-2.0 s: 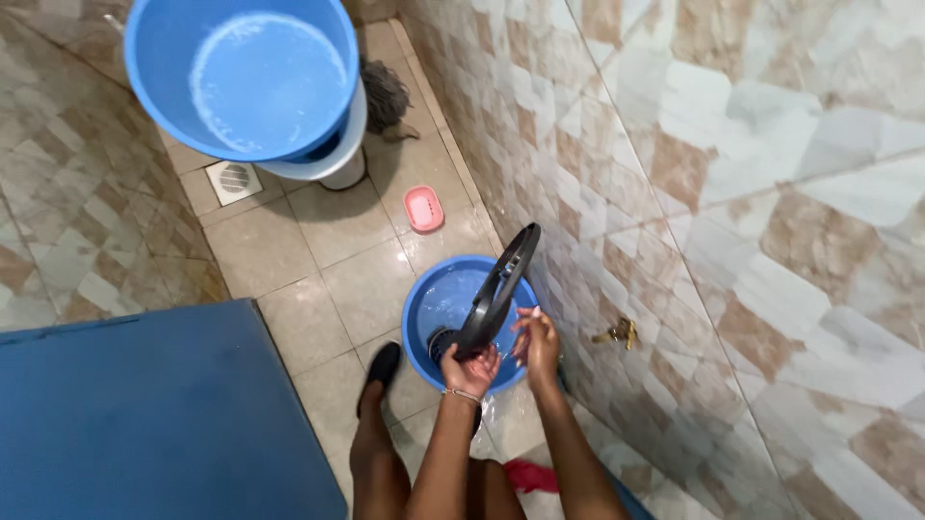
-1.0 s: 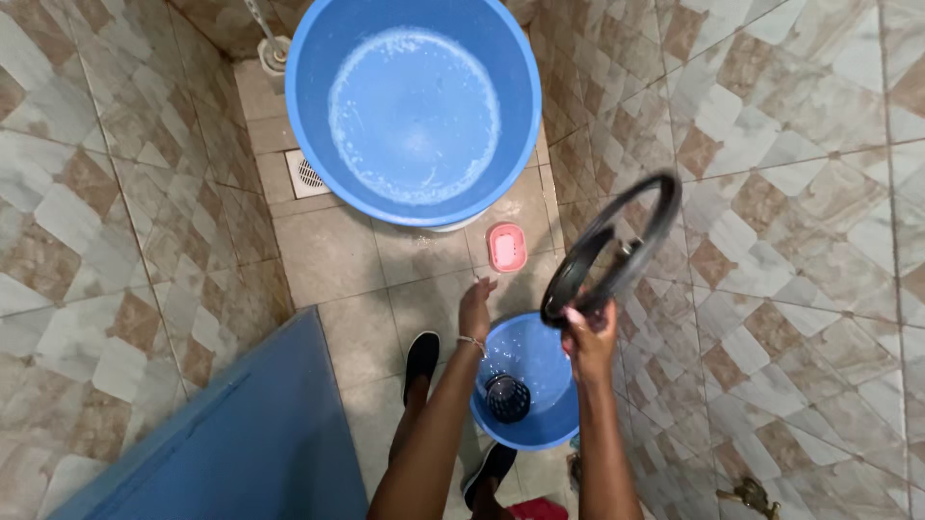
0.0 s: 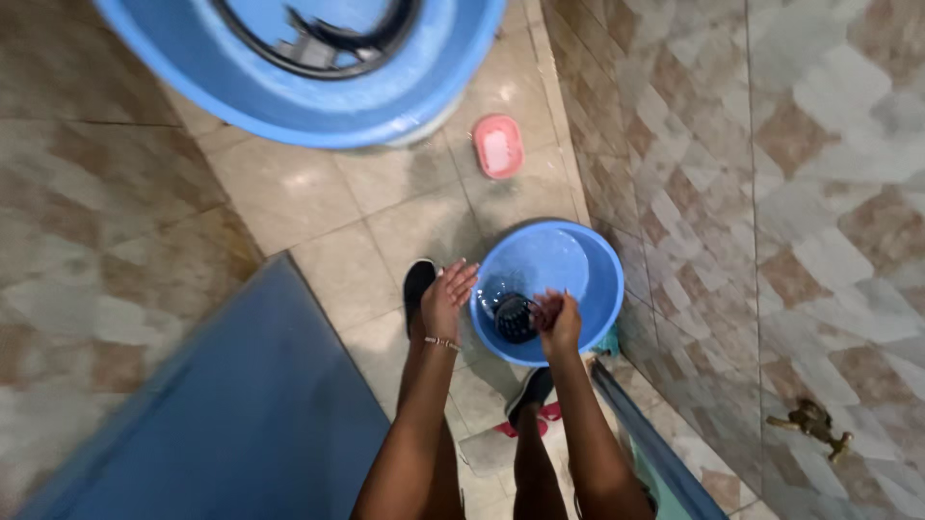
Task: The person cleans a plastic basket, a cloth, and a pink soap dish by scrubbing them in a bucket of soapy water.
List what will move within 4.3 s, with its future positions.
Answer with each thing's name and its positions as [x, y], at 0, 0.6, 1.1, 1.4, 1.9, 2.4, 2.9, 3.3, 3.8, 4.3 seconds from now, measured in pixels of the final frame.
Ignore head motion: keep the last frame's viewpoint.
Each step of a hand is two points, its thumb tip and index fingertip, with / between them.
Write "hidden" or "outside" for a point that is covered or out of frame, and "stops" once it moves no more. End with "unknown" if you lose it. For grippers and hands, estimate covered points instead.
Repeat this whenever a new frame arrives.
black perforated plastic basket: [515, 318] [515, 318] [548, 271] [562, 288] [530, 286] [548, 344] [540, 376] [544, 337] [552, 325] [536, 324]
red scrubbing pad: [546, 309] [589, 349] [614, 329] [561, 335] [555, 352] [541, 374] [595, 350] [632, 333] [548, 399] [560, 358]
left hand: [441, 271]/[464, 263] [525, 311]/[525, 286] [542, 296]/[537, 291] [537, 304]/[539, 302] [524, 310]/[518, 297] [535, 349]/[527, 334] [553, 347]/[552, 359] [543, 330]/[533, 337] [548, 345]/[550, 339] [547, 339]/[540, 330]
right hand: [569, 292]/[547, 293] [597, 336]/[591, 335] [626, 328]/[623, 328] [575, 334]/[576, 331] [557, 358]/[569, 350] [540, 380]/[543, 365] [570, 359]/[576, 369] [639, 330]/[642, 325] [549, 378]/[543, 368] [570, 347]/[572, 333]

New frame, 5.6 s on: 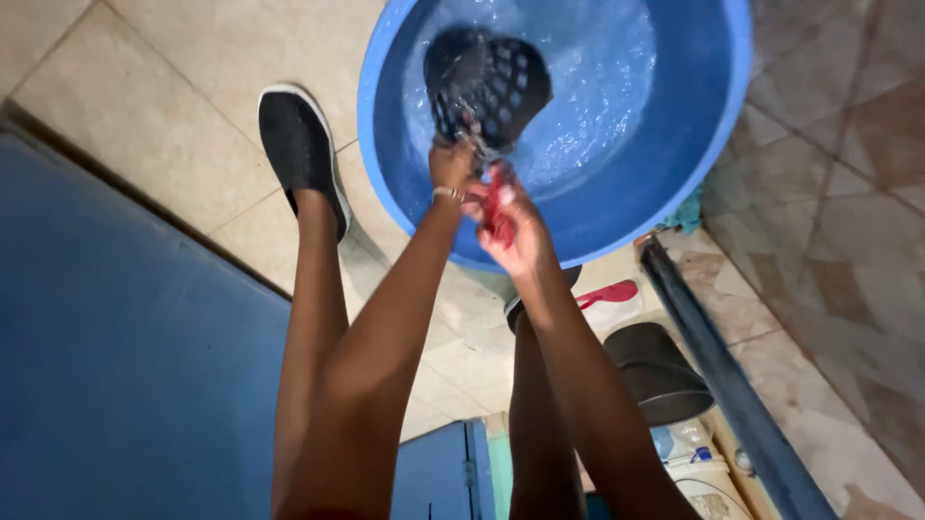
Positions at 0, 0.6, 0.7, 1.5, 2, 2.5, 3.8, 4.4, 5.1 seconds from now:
black perforated plastic basket: [486, 87] [491, 299] [493, 320] [549, 457] [381, 235] [266, 239] hidden hidden hidden
red scrubbing pad: [499, 209] [490, 228] [488, 231] [478, 254] [473, 300] hidden hidden [400, 285] [466, 227]
green scouring pad: [417, 226] [417, 226] [417, 226] [417, 226] [417, 226] [417, 226] [417, 226] [417, 226] [485, 187]
left hand: [470, 135]/[467, 129] [480, 325]/[472, 297] [493, 324]/[474, 278] [449, 313]/[448, 272] [425, 279]/[376, 241] [357, 243]/[372, 258] [179, 192]/[197, 173] [393, 266]/[409, 265] [418, 299]/[426, 288]
right hand: [510, 188]/[492, 177] [485, 278]/[479, 266] [483, 276]/[480, 258] [509, 189]/[497, 198] [513, 213]/[505, 244] [400, 299]/[375, 258] unknown

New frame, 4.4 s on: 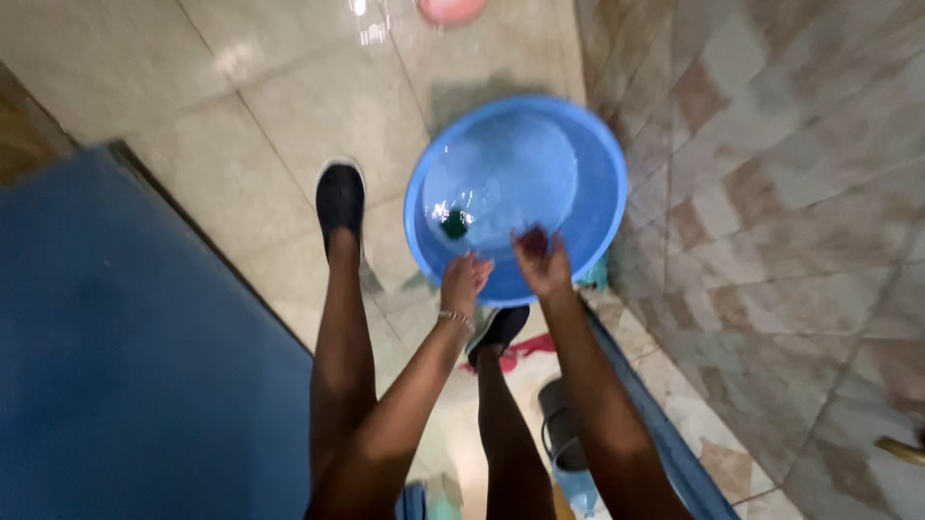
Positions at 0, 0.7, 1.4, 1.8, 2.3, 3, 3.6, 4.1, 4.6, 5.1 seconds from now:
red scrubbing pad: [533, 243] [594, 207] stops
green scouring pad: [454, 224] [540, 209] [519, 273] hidden hidden hidden [437, 274] [380, 89] hidden hidden
teal cloth: [596, 273] [596, 273] [596, 273] [596, 273] [605, 283] [598, 386] [477, 210] stops
left hand: [468, 255]/[477, 257] [487, 283]/[492, 276] [474, 285]/[473, 280] [486, 265]/[480, 248] [471, 267]/[479, 300] [464, 274]/[470, 286] [402, 252]/[430, 243] [285, 202]/[298, 160] [370, 199]/[384, 195] [428, 191]/[432, 193]
right hand: [554, 235]/[542, 238] [539, 213]/[546, 202] [525, 240]/[507, 243] [508, 273]/[495, 258] [597, 291]/[621, 281] [612, 409]/[605, 402] [498, 273]/[506, 259] [382, 81]/[375, 74] [335, 18]/outside [524, 192]/[523, 185]

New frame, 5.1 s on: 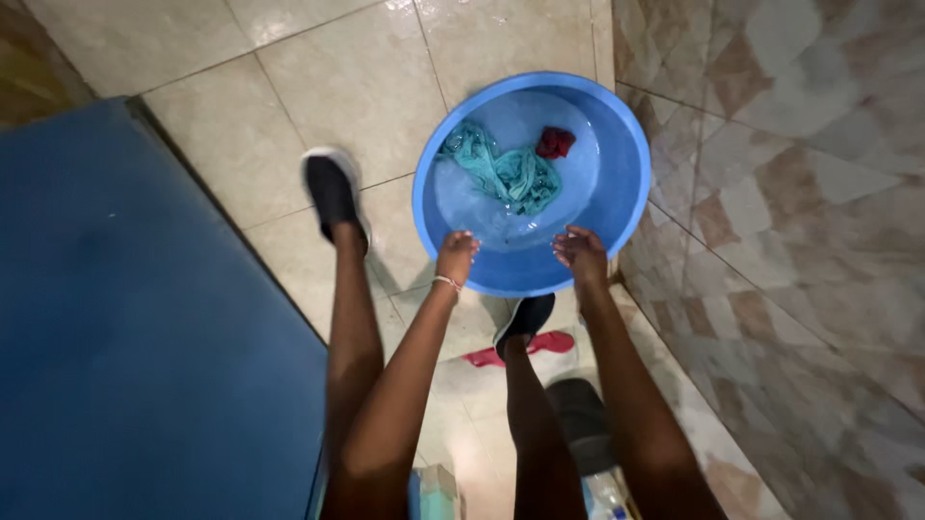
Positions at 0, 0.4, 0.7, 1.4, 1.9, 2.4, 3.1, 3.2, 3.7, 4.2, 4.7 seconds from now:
teal cloth: [506, 170] [539, 179] [516, 180] [562, 232] [541, 244] [553, 234] [511, 221] [518, 229] [536, 242] [559, 197] [514, 233]
left hand: [468, 230]/[472, 231] [496, 209]/[495, 202] [495, 185]/[482, 186] [552, 282]/[551, 280] [539, 253]/[543, 250] [546, 257]/[543, 238] [512, 231]/[528, 233] [538, 264]/[512, 239] [541, 247]/[548, 246] [508, 231]/[509, 217] [515, 197]/[520, 205]
right hand: [572, 232]/[571, 224] [556, 203]/[578, 191] [545, 224]/[551, 204] [543, 268]/[554, 246] [569, 243]/[569, 252] [587, 239]/[594, 230] [528, 282]/[524, 276] [546, 275]/[561, 259] [531, 282]/[530, 281] [540, 233]/[577, 224] [548, 292]/[535, 272]

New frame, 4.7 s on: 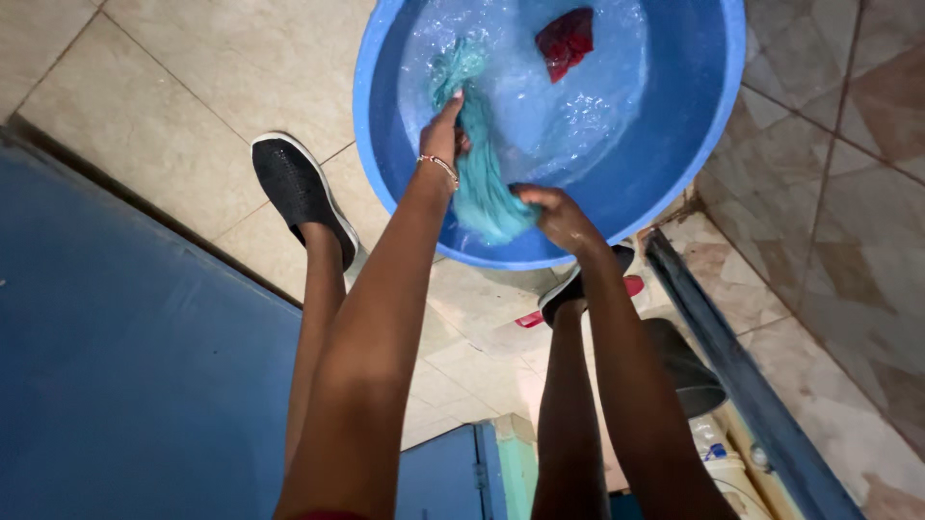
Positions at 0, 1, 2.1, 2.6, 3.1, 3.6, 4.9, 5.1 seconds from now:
teal cloth: [474, 152] [497, 159] [472, 129] [481, 191] [499, 109] [491, 108] [496, 238] [502, 291]
left hand: [458, 96]/[472, 109] [501, 191]/[505, 180] [481, 172]/[491, 161] [499, 176]/[490, 142] [461, 164]/[443, 135] [477, 148]/[483, 152] [504, 316]/[504, 243] [514, 332]/[523, 303]
right hand: [534, 219]/[510, 195] [512, 187]/[514, 189] [517, 222]/[506, 214] [473, 252]/[468, 246] [569, 128]/[583, 114] [515, 165]/[513, 168] [494, 321]/[498, 313] [531, 397]/[522, 371]

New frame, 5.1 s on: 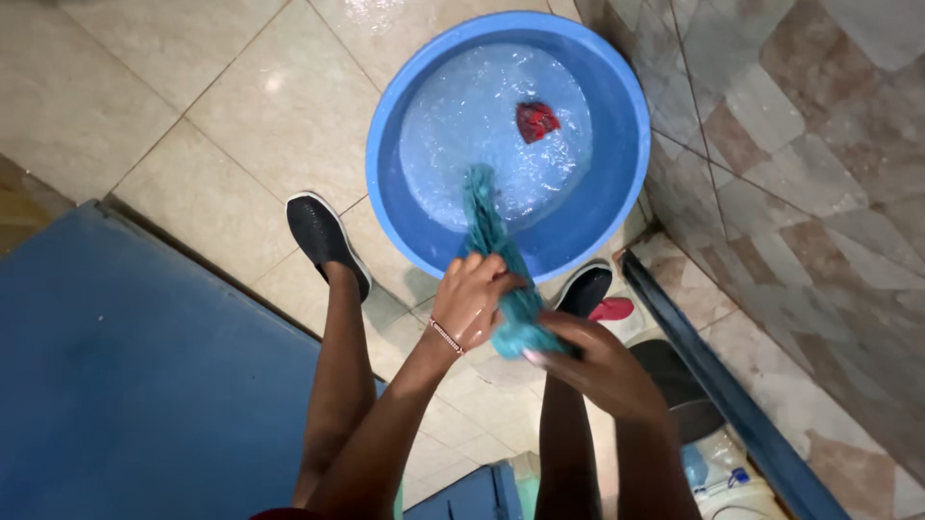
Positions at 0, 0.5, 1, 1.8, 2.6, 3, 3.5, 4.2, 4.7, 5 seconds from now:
teal cloth: [502, 267] [502, 209] [499, 212] [500, 119] [491, 162] [472, 212] [501, 138] [482, 225] [503, 295] [546, 362]
left hand: [515, 306]/[523, 279] [494, 280]/[502, 269] [488, 227]/[489, 213] [499, 201]/[476, 165] [539, 241]/[543, 234] [495, 197]/[510, 193] [478, 202]/[481, 194] [463, 184]/[482, 198] [484, 277]/[438, 262] [501, 325]/[542, 286]
right hand: [530, 360]/[522, 338] [593, 270]/[569, 259] [480, 300]/[475, 304] [581, 154]/[583, 154] [501, 224]/[508, 215] [474, 245]/[474, 240] [499, 173]/[526, 152] [513, 303]/[517, 271] [519, 299]/[488, 292] [547, 350]/[498, 338]

